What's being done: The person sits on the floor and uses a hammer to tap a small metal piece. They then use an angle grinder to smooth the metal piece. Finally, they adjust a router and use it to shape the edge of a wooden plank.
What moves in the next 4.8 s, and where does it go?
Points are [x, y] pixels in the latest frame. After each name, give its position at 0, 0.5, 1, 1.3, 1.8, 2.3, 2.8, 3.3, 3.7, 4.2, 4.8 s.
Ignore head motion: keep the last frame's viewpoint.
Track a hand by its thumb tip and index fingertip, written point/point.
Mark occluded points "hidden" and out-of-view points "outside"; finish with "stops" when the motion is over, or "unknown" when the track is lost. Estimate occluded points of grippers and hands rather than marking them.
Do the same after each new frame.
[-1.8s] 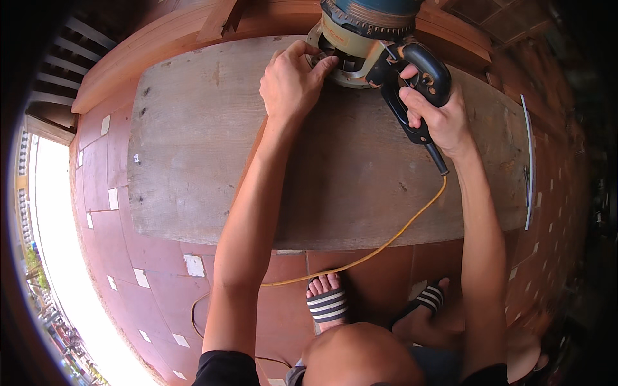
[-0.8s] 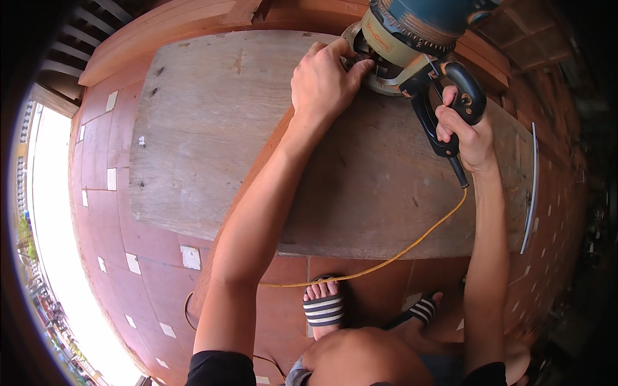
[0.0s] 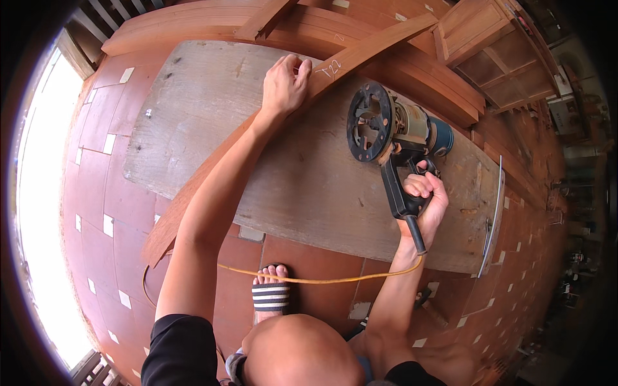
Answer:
blue and beige electric router: [404, 130] [387, 133] hidden hidden hidden hidden hidden hidden hidden hidden [391, 155]
curved wooden plank with white marking: [249, 125] [227, 112] stops
yellow power cord: [299, 281] [299, 281] [299, 281] [299, 281] [216, 317] outside [222, 339] [224, 329] [225, 327] [225, 322] [235, 298]
left hand: [307, 59]/[298, 64] [204, 302]/[199, 299] outside outside outside outside outside outside outside outside outside
right hand: [431, 172]/[426, 163] [413, 126]/[407, 121] [298, 118]/[294, 117] [209, 168]/[214, 156] [137, 347]/[128, 340] outside outside outside outside outside outside

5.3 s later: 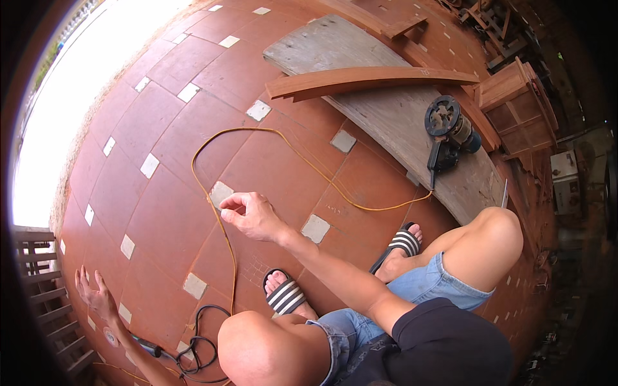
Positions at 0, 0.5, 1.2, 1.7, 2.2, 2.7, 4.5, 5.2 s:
blue and beige electric router: [452, 130] [452, 130] [452, 130] [442, 137] [449, 126] [456, 110] [430, 88] [433, 83]
curved wooden plank with white marking: [377, 77] [377, 77] [377, 77] [385, 88] [395, 84] [391, 100] [370, 111] [375, 105]
left hand: [93, 274]/[81, 267] [210, 93]/[216, 63] [349, 82]/[348, 61] [371, 103]/[365, 88] [405, 80]/[394, 77] [401, 75]/[402, 77] [419, 78]/[408, 73] [418, 75]/[408, 71]
right hand: [224, 213]/[224, 208] [342, 106]/[330, 112] [478, 142]/[475, 141] [438, 167]/[434, 172] [457, 154]/[451, 151] [468, 133]/[465, 129] [441, 103]/[442, 100] [445, 101]/[448, 96]

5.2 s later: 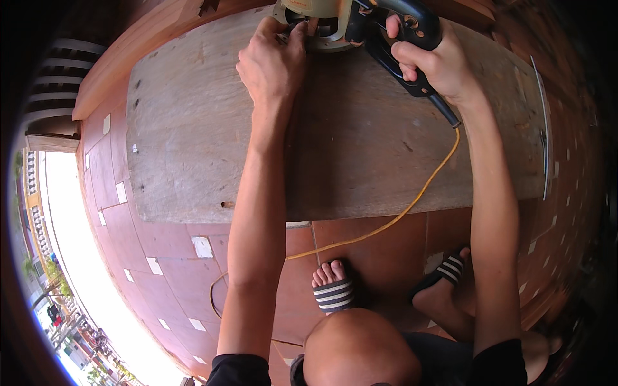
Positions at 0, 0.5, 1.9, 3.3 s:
blue and beige electric router: [340, 17] [335, 16] [488, 64] [490, 88]
curved wooden plank with white marking: [294, 111] [294, 114] [285, 41] [294, 107]
left hand: [302, 25]/[283, 30] [309, 23]/[285, 31] [259, 31]/[256, 32] [295, 243]/[254, 195]
right hand: [395, 48]/[395, 33] [392, 49]/[389, 37] [506, 97]/[507, 95] [540, 190]/[541, 186]

